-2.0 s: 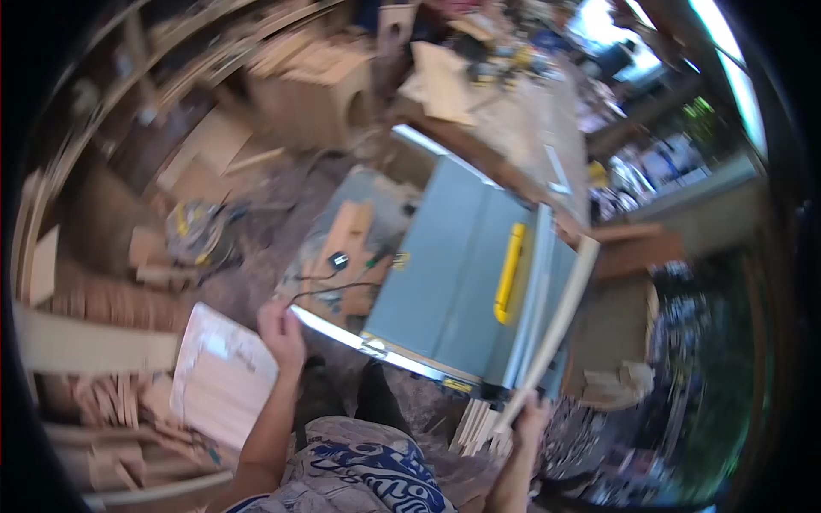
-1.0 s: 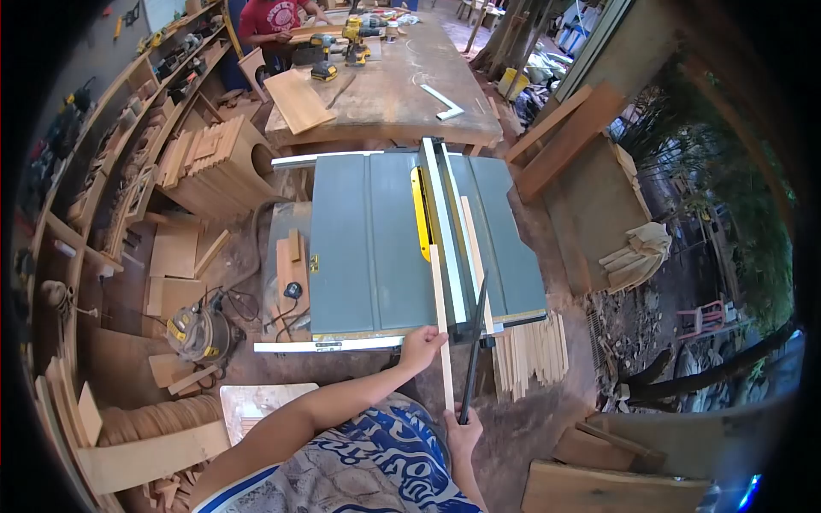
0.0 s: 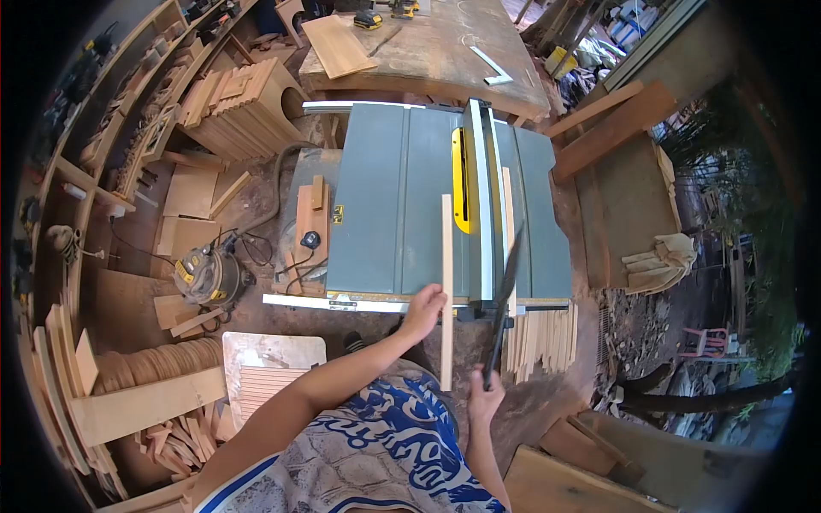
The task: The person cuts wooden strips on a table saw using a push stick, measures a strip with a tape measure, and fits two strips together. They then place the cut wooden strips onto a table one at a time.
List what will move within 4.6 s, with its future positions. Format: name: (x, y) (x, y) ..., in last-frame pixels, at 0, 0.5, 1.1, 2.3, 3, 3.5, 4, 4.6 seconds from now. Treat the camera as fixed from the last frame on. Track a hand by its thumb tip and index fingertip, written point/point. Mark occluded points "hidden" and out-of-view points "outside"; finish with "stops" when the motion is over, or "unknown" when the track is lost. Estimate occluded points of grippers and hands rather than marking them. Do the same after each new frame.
black push stick: (504, 303) (532, 220) hidden (507, 250) stops
tape measure: (310, 240) (310, 240) hidden (364, 302) (376, 277) (376, 278) (369, 273) (325, 276)
long pale wooden strip: (446, 292) (304, 245) (249, 354) (260, 261) (288, 265) (286, 258) (288, 254) (260, 267)
left hand: (443, 291)/(447, 289) (298, 273)/(299, 264) (252, 366)/(252, 360) (277, 284)/(284, 281) (269, 272)/(303, 253) (268, 270)/(303, 252) (269, 265)/(302, 247) (245, 277)/(274, 258)
right hand: (472, 370)/(475, 367) (537, 266)/(551, 264) (288, 236)/(292, 225) (344, 322)/(329, 287) (355, 288)/(343, 264) (359, 285)/(343, 263) (354, 279)/(339, 256) (313, 283)/(297, 262)

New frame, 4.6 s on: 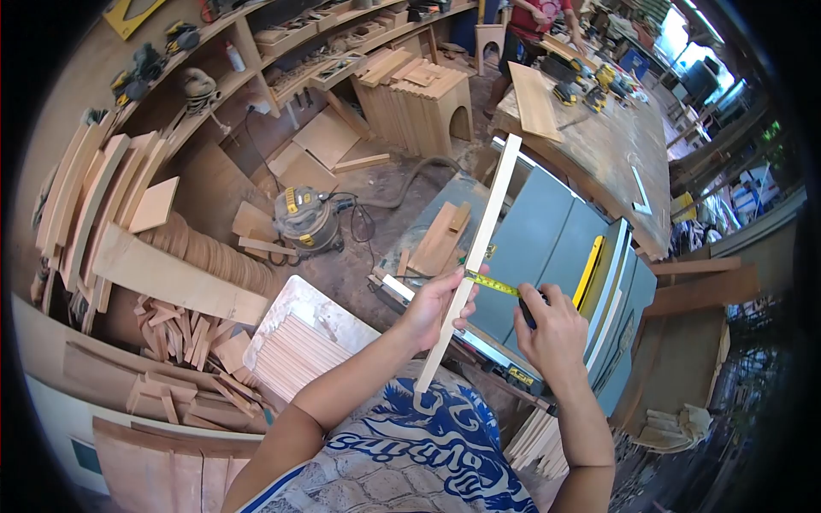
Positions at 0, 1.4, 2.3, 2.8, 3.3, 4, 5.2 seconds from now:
tape measure: (530, 308) (472, 291) (445, 237) (440, 249) (436, 258) stops
long pale wooden strip: (472, 265) hidden (332, 302) (338, 307) (497, 268) (532, 296) (388, 339)
right hand: (522, 308)/(524, 286) (467, 295)/(465, 275) (443, 228)/(444, 226) (433, 231)/(438, 228) (478, 342)/(485, 320) (507, 366)/(514, 345) (421, 380)/(424, 369)

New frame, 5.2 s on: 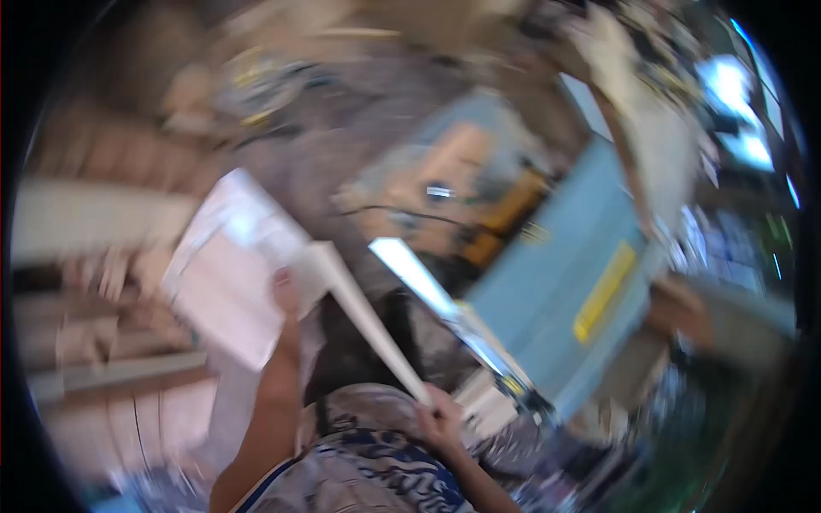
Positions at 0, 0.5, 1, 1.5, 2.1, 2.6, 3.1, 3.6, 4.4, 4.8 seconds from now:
long pale wooden strip: (372, 327) (597, 392) (646, 421) (636, 418) (666, 459) (660, 501) outside (654, 512) outside (640, 505)
pale wooden strip: (596, 375) (596, 375) (603, 362) (613, 365) (649, 468) (636, 475) (615, 477) (617, 478) (616, 476) (614, 469)
left hand: (288, 269)/(289, 269) (606, 398)/(603, 376) (654, 428)/(651, 402) (646, 415)/(638, 410) (676, 463)/(670, 442) (668, 502)/(676, 473) outside/(660, 503) outside/(657, 501) outside/(657, 502) (644, 507)/(653, 492)
right hand: (417, 400)/(422, 384) (568, 440)/(579, 431) (608, 366)/(605, 364) (603, 376)/(602, 372) (631, 490)/(647, 475) (621, 495)/(639, 483) (612, 490)/(626, 478) (617, 490)/(629, 475) (614, 488)/(627, 476) (609, 481)/(622, 469)

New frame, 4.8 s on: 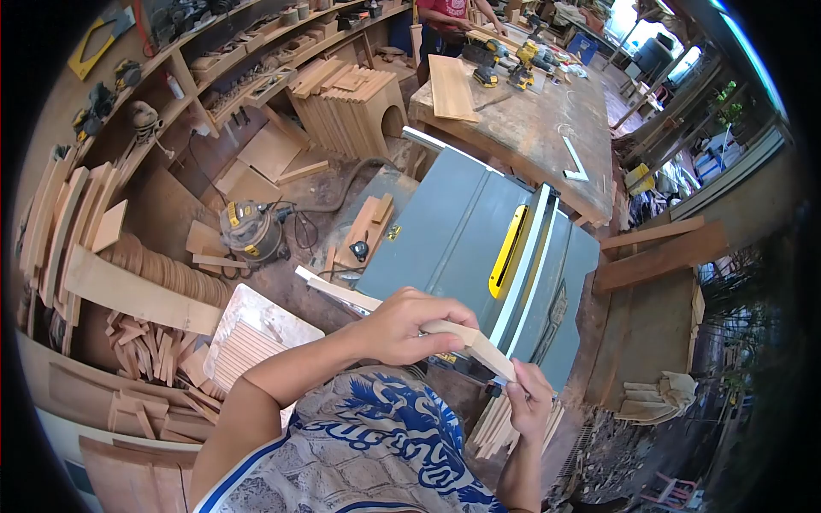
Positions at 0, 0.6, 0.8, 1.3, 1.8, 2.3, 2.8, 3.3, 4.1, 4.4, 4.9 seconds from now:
long pale wooden strip: (391, 313) (400, 328) (414, 334) (439, 348) (460, 347) (198, 370) (113, 284) (103, 194) (152, 180) (59, 174) (96, 231)
pale wooden strip: (495, 359) (506, 355) (509, 355) (514, 364) (561, 327) (542, 311) hidden hidden hidden hidden hidden
left hand: (460, 343)/(470, 325) (490, 335)/(491, 321) (498, 336)/(498, 324) (501, 353)/(503, 338) (486, 319)/(488, 313) (221, 285)/(239, 280) (222, 318)/(223, 311) (208, 256)/(207, 251) (261, 248)/(261, 240) (168, 227)/(162, 217) (97, 242)/(96, 243)
right hand: (509, 380)/(512, 357) (509, 374)/(511, 353) (512, 375)/(513, 355) (522, 380)/(522, 364) (546, 355)/(546, 337) (543, 307)/(553, 294) (287, 324)/(282, 309) (233, 297)/(233, 284) (287, 331)/(289, 319) (282, 333)/(283, 321) (288, 325)/(287, 312)

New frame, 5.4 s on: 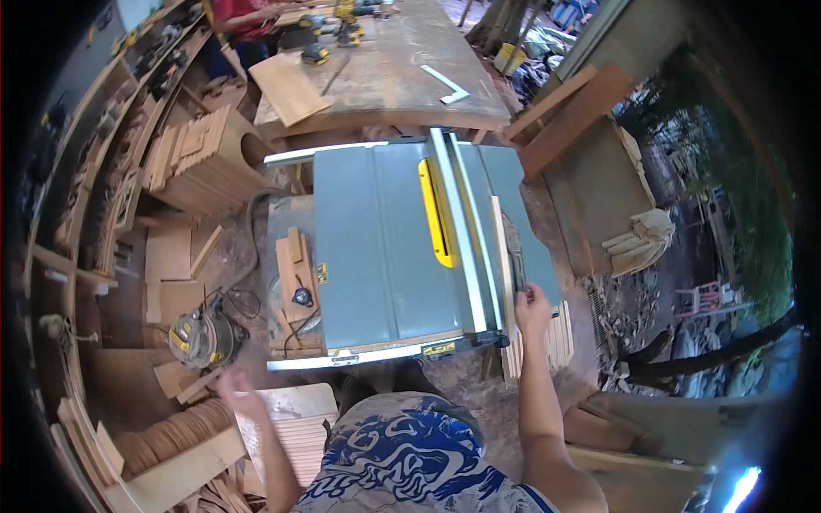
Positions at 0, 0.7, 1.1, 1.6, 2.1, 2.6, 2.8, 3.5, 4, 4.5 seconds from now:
black push stick: (516, 256) (516, 256) (516, 256) (519, 268) (528, 315) (483, 382) (480, 371) (471, 304) (462, 240) (450, 188)
long pale wooden strip: (109, 484) outside stops
pale wooden strip: (503, 263) (441, 319) (461, 311) (458, 297) (453, 276) (456, 270) (454, 259) (444, 209) (436, 160) (420, 123)
left hand: (240, 372)/(232, 366) (459, 347)/(450, 320) (469, 335)/(462, 303) (465, 328)/(456, 277) (461, 306)/(450, 254) (458, 294)/(448, 242) (456, 286)/(446, 234) (443, 212)/(437, 185) (435, 172)/(429, 144) (427, 134)/(427, 123)
right hand: (524, 288)/(529, 282) (465, 373)/(469, 355) (470, 375)/(479, 360) (523, 334)/(532, 308) (541, 390)/(547, 364) (494, 456)/(500, 425) (490, 447)/(495, 414) (483, 389)/(489, 349) (477, 317)/(479, 276) (466, 239)/(470, 203)

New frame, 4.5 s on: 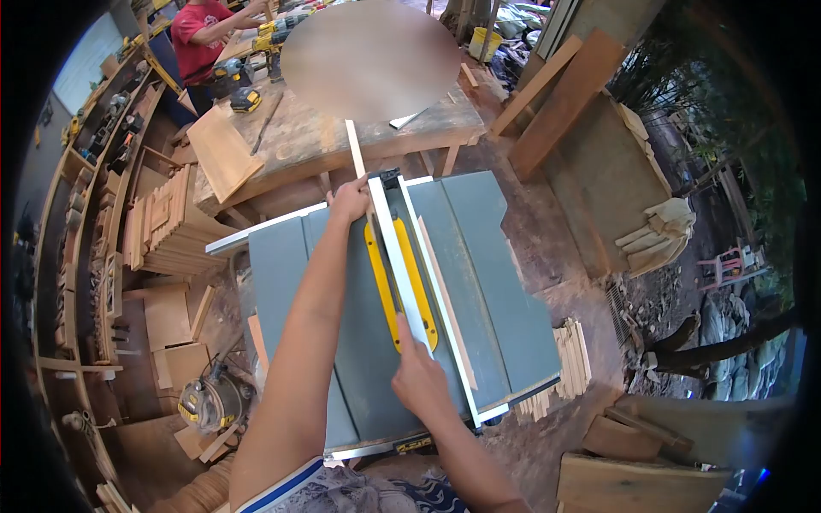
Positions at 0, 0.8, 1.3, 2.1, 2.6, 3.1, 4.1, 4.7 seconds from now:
black push stick: (389, 280) hidden hidden hidden (443, 448) (481, 459) (493, 450) outside
pale wooden strip: hidden hidden hidden (505, 332) (387, 452) (424, 455) (417, 402) (402, 380)

